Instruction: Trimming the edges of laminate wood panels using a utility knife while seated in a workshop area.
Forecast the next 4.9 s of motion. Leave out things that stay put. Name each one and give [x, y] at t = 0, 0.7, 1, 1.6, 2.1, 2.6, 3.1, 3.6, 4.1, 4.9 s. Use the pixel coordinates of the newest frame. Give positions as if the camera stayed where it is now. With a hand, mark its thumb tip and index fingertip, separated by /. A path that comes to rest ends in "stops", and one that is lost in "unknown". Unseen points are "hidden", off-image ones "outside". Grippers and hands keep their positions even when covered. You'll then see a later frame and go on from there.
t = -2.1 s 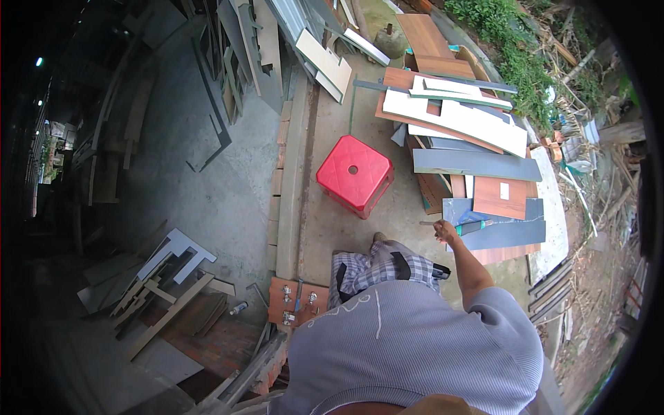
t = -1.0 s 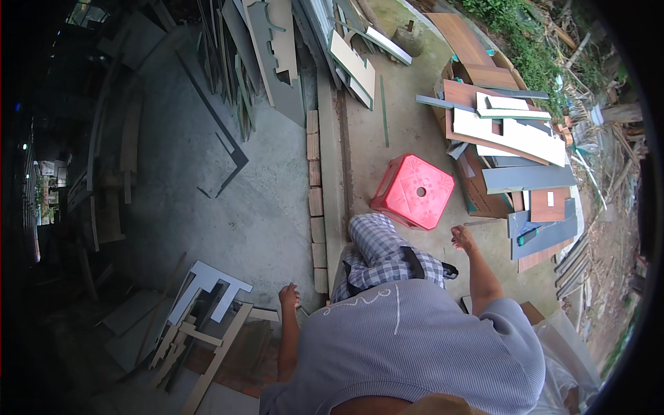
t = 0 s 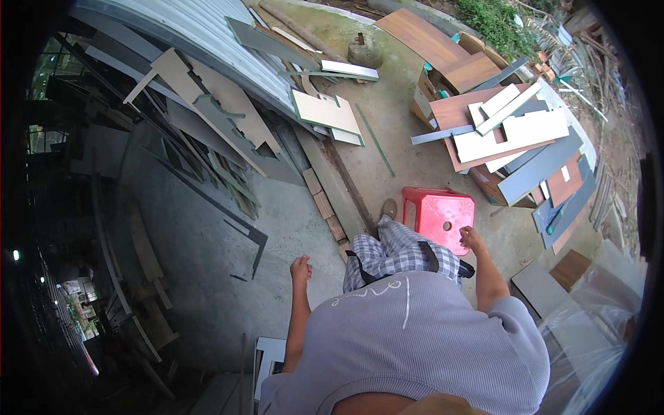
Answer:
stack of cream and wood-grain laminate offcuts: [498, 127] [498, 127] [498, 127] [498, 127] [504, 120] [503, 118] [502, 113] [483, 92] [455, 56] [434, 50]
left hand: [305, 255]/[310, 259] [316, 155]/[316, 162] [376, 85]/[369, 92] [470, 69]/[460, 73] [470, 94]/[456, 92] [466, 97]/[456, 99] [465, 98]/[454, 93] [438, 88]/[427, 86] [404, 65]/[396, 65] [391, 46]/[386, 46]
right hand: [460, 228]/[459, 229] [453, 244]/[450, 246] [458, 175]/[456, 176] [504, 152]/[501, 156] [508, 160]/[508, 173] [504, 155]/[506, 171] [498, 140]/[501, 165] [478, 119]/[491, 139] [450, 81]/[472, 91] [468, 92]/[481, 96]

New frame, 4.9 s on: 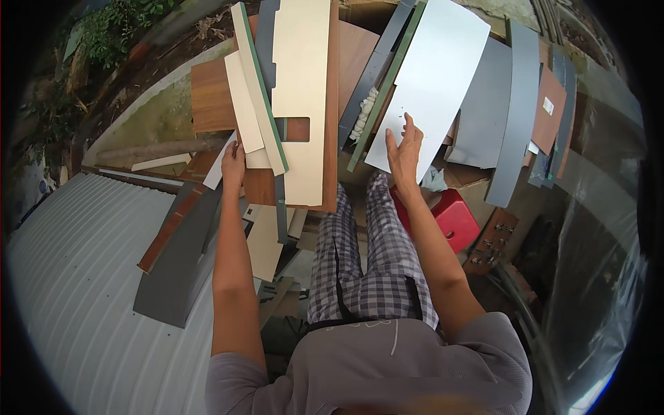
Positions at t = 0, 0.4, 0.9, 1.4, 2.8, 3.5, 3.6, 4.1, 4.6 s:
stack of cream and wood-grain laminate offcuts: [288, 109] [285, 105] [295, 97] [326, 96] [343, 196] [343, 196] [343, 196] hidden hidden
wide white laminate panel: [432, 88] [425, 92] [428, 89] [464, 87] [503, 158] stops
left hand: [239, 146]/[232, 143] [234, 141]/[223, 137] [274, 148]/[254, 137] [292, 174]/[268, 161] [324, 170]/[318, 172] [369, 181]/[358, 178] [399, 206]/[386, 205] [496, 223]/[491, 213] [505, 385]/[513, 374]
right hand: [386, 133]/[406, 116] [430, 150]/[441, 146] [439, 143]/[432, 145] [484, 141]/[485, 141] [378, 283]/[376, 282] [391, 314]/[389, 311] [364, 313]/[362, 311] [424, 341]/[416, 344] [465, 402]/[463, 400]

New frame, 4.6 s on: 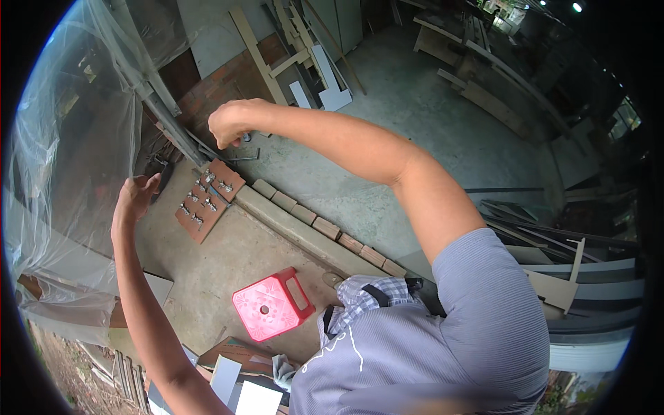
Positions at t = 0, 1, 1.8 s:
left hand: [153, 172]/[148, 191] [169, 164]/[158, 189] [235, 347]/[246, 353]
right hand: [224, 139]/[231, 139] [232, 135]/[241, 125] [409, 296]/[412, 292]

